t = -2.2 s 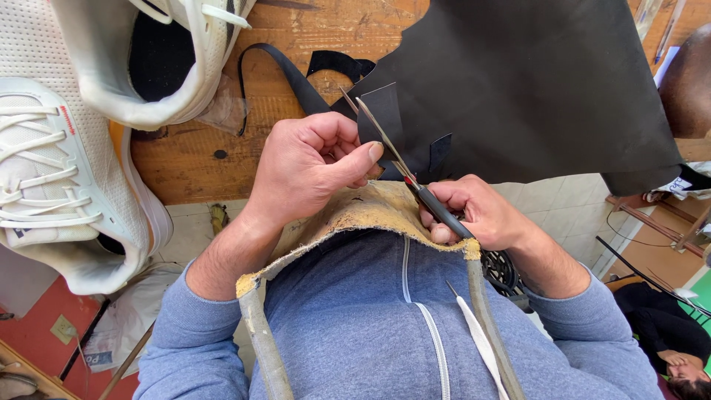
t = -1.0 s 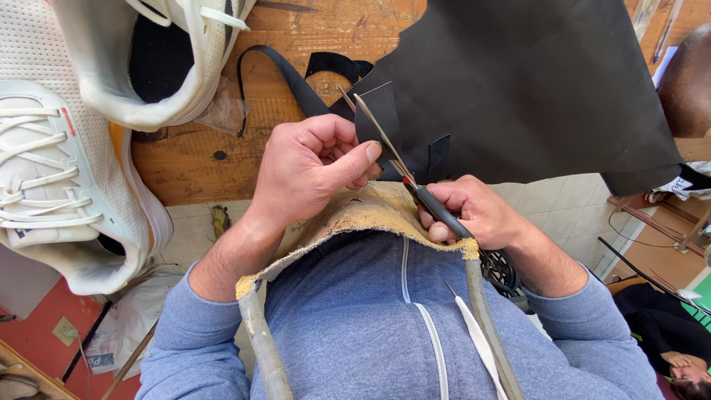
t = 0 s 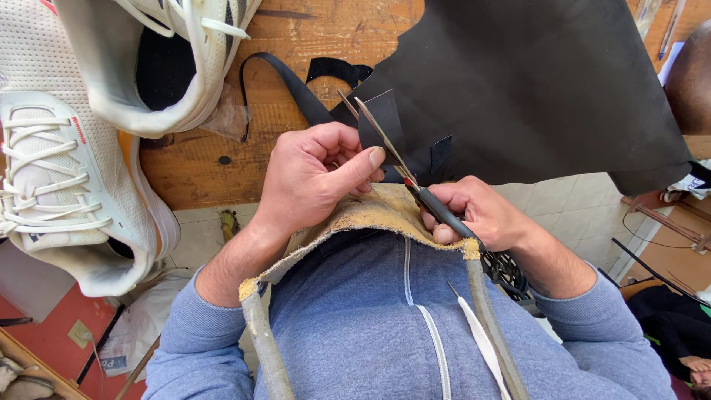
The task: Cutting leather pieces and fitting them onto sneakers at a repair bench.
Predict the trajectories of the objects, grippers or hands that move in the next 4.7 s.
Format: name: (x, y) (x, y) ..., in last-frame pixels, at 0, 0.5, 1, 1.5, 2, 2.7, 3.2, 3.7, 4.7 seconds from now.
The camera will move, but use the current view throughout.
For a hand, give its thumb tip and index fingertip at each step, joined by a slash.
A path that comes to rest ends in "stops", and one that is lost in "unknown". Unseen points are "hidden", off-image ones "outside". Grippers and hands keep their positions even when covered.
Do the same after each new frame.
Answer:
small black leather piece: (381, 129) (380, 130) (379, 132) (381, 136) (384, 139) (385, 140) (384, 140) (382, 142) (384, 150)

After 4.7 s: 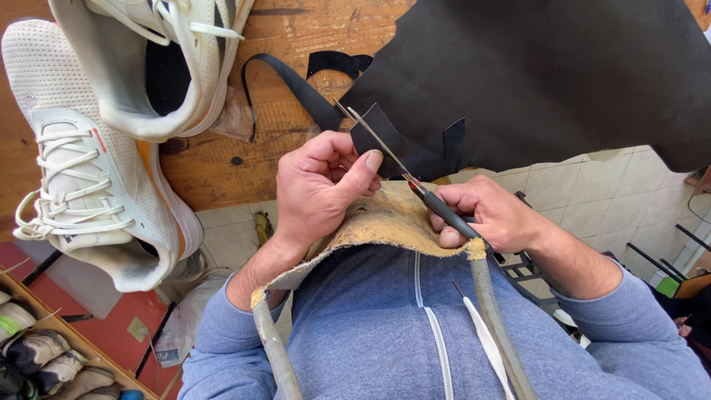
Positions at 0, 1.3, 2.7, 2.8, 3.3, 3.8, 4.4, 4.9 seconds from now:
small black leather piece: (380, 140) (377, 145) (379, 151) (379, 151) (379, 151) (377, 151) stops

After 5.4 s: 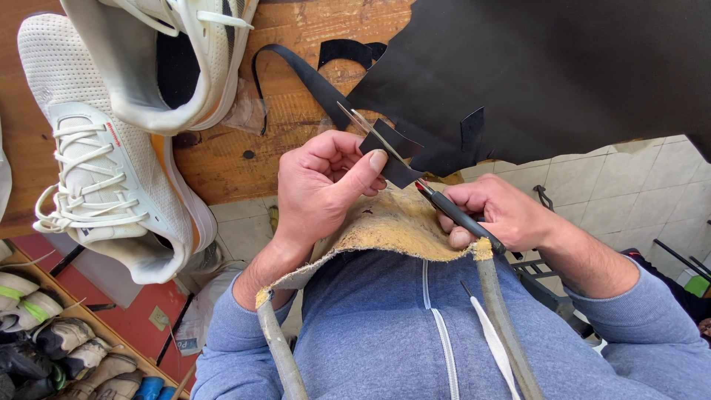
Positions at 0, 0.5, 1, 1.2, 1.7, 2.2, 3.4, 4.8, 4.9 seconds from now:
small black leather piece: (391, 152) (390, 151) (388, 152) (387, 153) (392, 157) (395, 165) (395, 166) (402, 167) (403, 167)

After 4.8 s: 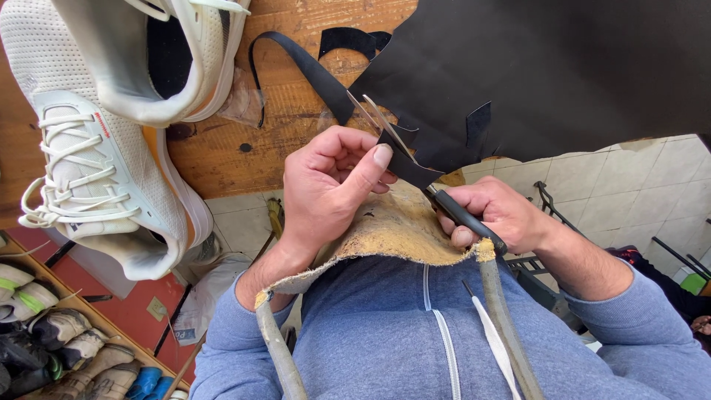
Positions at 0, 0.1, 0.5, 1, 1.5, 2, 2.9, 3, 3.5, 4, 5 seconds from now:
right hand: (450, 240)/(454, 236) (452, 239)/(456, 236) (454, 240)/(455, 235) (452, 238)/(455, 231) (448, 236)/(451, 230) (445, 237)/(449, 230) (436, 233)/(449, 233) (439, 231)/(449, 230) (439, 231)/(452, 228) (437, 233)/(445, 227) (432, 234)/(447, 231)

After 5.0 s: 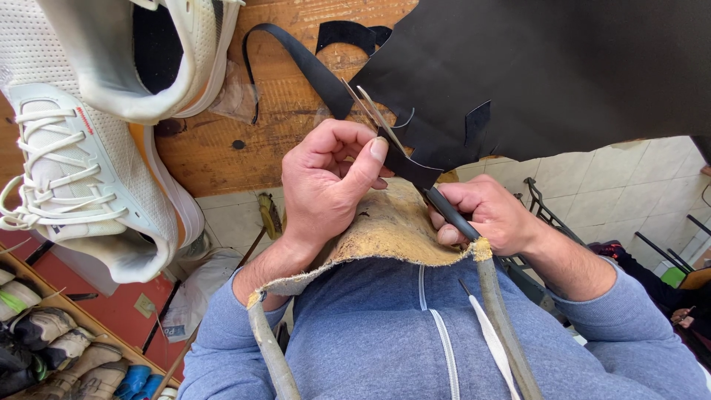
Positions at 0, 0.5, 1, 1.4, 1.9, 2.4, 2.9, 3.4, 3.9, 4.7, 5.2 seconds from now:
black-handled scissors: (422, 183) (419, 182) (416, 180) (416, 180) (416, 181) (415, 179) (414, 179) (415, 178) (414, 176) (417, 178) (408, 150)
left hand: (380, 145)/(379, 144) (376, 143)/(374, 141) (370, 137)/(369, 132) stops
right hand: (432, 236)/(446, 232) (427, 236)/(443, 233) (425, 235)/(437, 231) (426, 234)/(436, 227) (422, 231)/(434, 224) (423, 230)/(436, 224) (421, 229)/(438, 224) (420, 225)/(435, 221) (418, 221)/(430, 216) (416, 220)/(434, 213) (408, 210)/(431, 213)

